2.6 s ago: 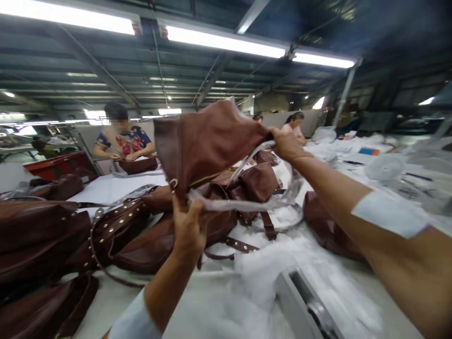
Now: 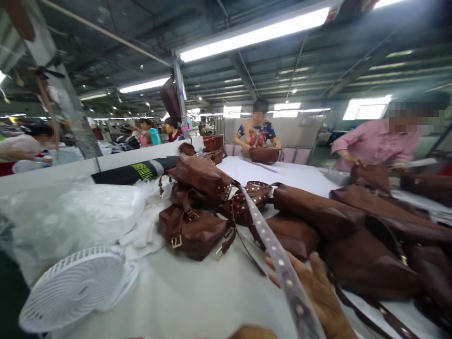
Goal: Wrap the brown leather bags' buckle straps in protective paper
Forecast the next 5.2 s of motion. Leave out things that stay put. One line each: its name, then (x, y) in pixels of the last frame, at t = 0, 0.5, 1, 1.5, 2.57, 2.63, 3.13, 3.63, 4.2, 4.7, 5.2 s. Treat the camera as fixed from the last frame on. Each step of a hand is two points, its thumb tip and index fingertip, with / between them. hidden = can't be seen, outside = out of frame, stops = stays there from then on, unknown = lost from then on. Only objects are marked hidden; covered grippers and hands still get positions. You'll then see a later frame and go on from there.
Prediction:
brown leather bag: (202, 177) (179, 192) (176, 199) (217, 280) (197, 292) (199, 290) (203, 290) stops
left hand: outside (186, 237)/(199, 244) (162, 229)/(166, 230) (164, 315)/(166, 325) outside outside outside unknown

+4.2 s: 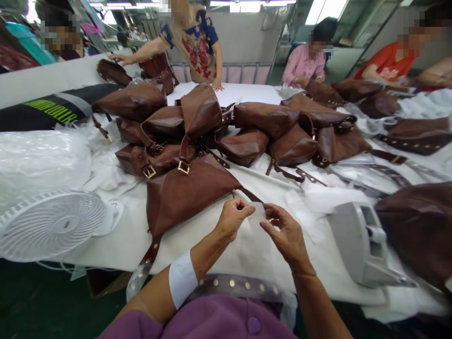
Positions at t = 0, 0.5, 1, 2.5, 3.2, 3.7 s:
small sheet of white protective paper: (253, 224) (241, 227) (250, 237) (236, 221) (239, 204) (234, 202)
left hand: (257, 207)/(249, 211) (248, 213)/(240, 215) (230, 203)/(231, 199) (232, 207)/(232, 207) (240, 188)/(235, 194) (240, 186)/(237, 190)
right hand: (263, 220)/(266, 205) (254, 212)/(247, 207) (253, 218)/(253, 222) (241, 203)/(241, 205) (240, 187)/(240, 187) (239, 194)/(236, 191)

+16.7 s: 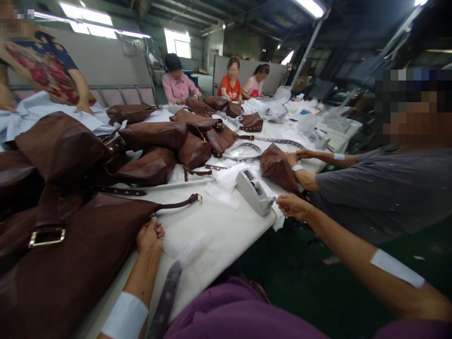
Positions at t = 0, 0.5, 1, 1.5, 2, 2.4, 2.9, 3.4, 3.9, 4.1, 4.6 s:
small sheet of white protective paper: (156, 220) (153, 226) (152, 227) (149, 232) (151, 231) (156, 232) (158, 233) (155, 235) (157, 236) (155, 238) (162, 237)
piece of clear tape: (274, 201) (269, 200) (215, 212) (148, 228) (150, 228) hidden hidden hidden hidden hidden hidden
left hand: (158, 219)/(153, 223) (157, 216)/(152, 223) (153, 221)/(152, 228) (149, 227)/(153, 233) (149, 228)/(151, 234) (150, 228)/(152, 235) (156, 229)/(155, 231) (154, 229)/(153, 231) (154, 232)/(150, 236) (153, 231)/(149, 238) (155, 242)/(150, 240)
right hand: (274, 203)/(279, 203) (270, 204)/(278, 204) (201, 224)/(206, 223) (147, 231)/(155, 231) (148, 229)/(156, 229) (158, 229)/(160, 228) (159, 231)/(161, 230) (154, 230)/(158, 231) (160, 229)/(162, 231) (150, 235)/(156, 237) (152, 233)/(157, 232)

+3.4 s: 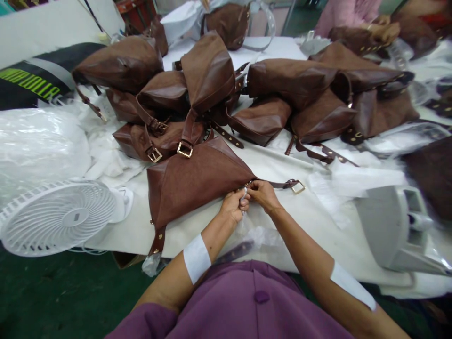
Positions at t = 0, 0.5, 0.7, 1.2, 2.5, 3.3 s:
left hand: (249, 190)/(247, 191) (248, 193)/(243, 193) (247, 191)/(240, 194) (246, 202)/(238, 195) (240, 199)/(237, 199) (254, 195)/(255, 190)
right hand: (245, 190)/(247, 192) (252, 193)/(251, 194) (246, 194)/(246, 198) (245, 192)/(248, 193) (246, 194)/(251, 199) (252, 198)/(249, 201)

